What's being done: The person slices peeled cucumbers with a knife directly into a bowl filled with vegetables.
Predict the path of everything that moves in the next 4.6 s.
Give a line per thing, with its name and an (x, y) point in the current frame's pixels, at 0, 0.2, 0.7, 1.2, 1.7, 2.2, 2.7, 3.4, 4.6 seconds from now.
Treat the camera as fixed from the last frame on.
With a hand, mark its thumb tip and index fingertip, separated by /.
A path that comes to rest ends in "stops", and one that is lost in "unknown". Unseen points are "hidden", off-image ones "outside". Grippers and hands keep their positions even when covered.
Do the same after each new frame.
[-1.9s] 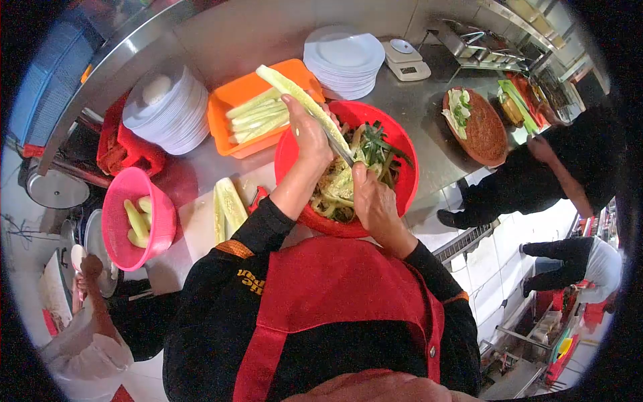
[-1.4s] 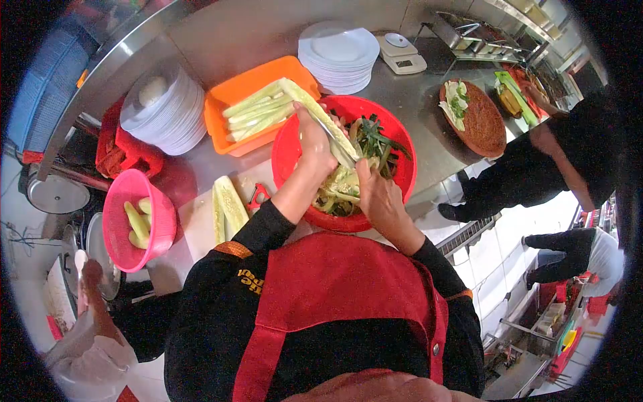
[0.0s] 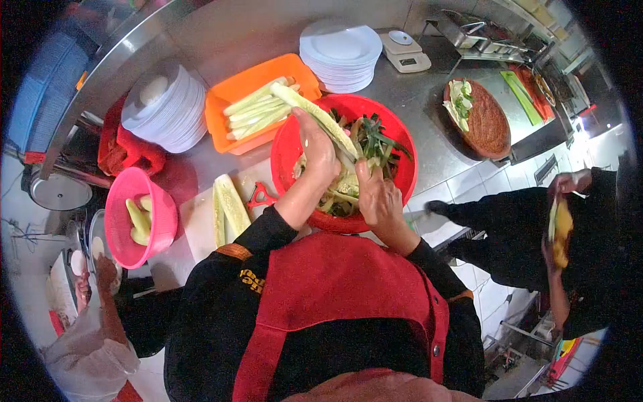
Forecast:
kitchen knife: (344, 152) (344, 149) (354, 160) (343, 163) (338, 163) (346, 163) (344, 169) (345, 179) (356, 178)
peeled cucumber half: (315, 117) (320, 126) (327, 135) (313, 139) (311, 144) (318, 151) (316, 152) (308, 150) (287, 134)
left hand: (291, 111)/(321, 112) (293, 109)/(326, 106) (292, 112)/(336, 115) (280, 120)/(323, 122) (282, 126)/(321, 134) (289, 127)/(324, 126) (286, 117)/(325, 124) (281, 105)/(314, 118) (240, 104)/(276, 102)
right hand: (364, 178)/(365, 172) (371, 176)/(370, 168) (362, 188)/(364, 177) (355, 194)/(352, 179) (350, 190)/(348, 175) (354, 183)/(355, 174) (353, 196)/(358, 184) (365, 209)/(370, 199) (373, 207)/(380, 198)

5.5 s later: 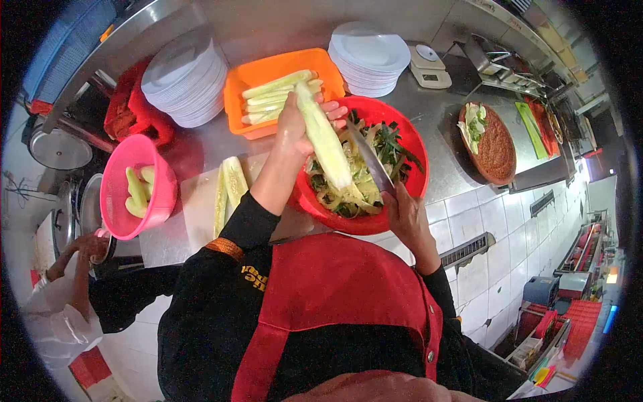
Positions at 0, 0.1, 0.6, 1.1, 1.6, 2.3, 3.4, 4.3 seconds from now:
kitchen knife: (374, 165) (366, 166) (377, 152) (392, 145) (391, 147) (385, 146) (403, 140) (412, 142)
peeled cucumber half: (323, 137) (326, 140) (339, 148) (285, 91) (282, 100) stops
peeled cucumber half: (220, 200) (220, 200) (220, 200) (220, 200) (220, 200) (221, 196) (342, 139) (354, 134)
left hand: (290, 93)/(321, 99) (301, 94)/(332, 102) (310, 104)/(345, 112) (242, 88)/(265, 77) (291, 151)/(294, 136) (226, 206)/(213, 180) (332, 122)/(351, 138) (350, 118)/(363, 134)
right hand: (386, 194)/(393, 192) (384, 195)/(391, 192) (386, 182)/(394, 184) (400, 178)/(405, 180) (392, 176)/(396, 178) (390, 181)/(394, 156) (412, 166)/(419, 176) (424, 170)/(424, 184)

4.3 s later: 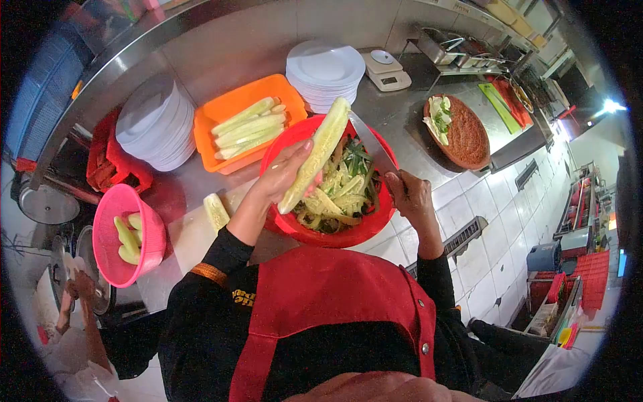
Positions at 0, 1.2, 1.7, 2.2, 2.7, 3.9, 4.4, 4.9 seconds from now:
kitchen knife: (375, 150) (353, 177) (345, 194) (359, 178) (343, 155) (330, 157) (329, 171) (341, 180)
peeled cucumber half: (315, 155) (321, 142) (320, 128) (296, 114) (321, 134) (313, 125) (296, 121) (295, 119)
left hand: (309, 140)/(325, 153) (321, 124)/(332, 130) (315, 111)/(327, 120) (285, 96)/(312, 103) (294, 105)/(326, 108) (284, 107)/(313, 110) (251, 99)/(285, 101) (248, 103)/(278, 100)
right hand: (390, 174)/(395, 187) (371, 200)/(376, 207) (367, 215)/(369, 216) (382, 217)/(383, 205) (356, 191)/(357, 155) (350, 206)/(348, 165) (348, 212)/(347, 176) (359, 217)/(357, 181)

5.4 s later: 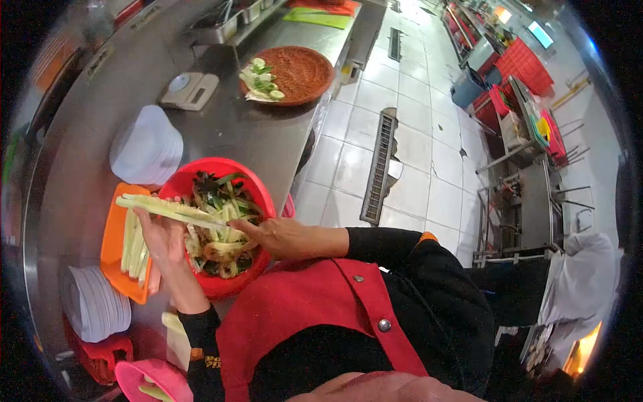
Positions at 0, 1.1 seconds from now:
kitchen knife: (223, 221) (202, 219)
peeled cucumber half: (173, 210) (155, 209)
left hand: (132, 207)/(149, 192) (133, 215)/(161, 201)
right hand: (264, 248)/(234, 215) (249, 238)/(221, 213)

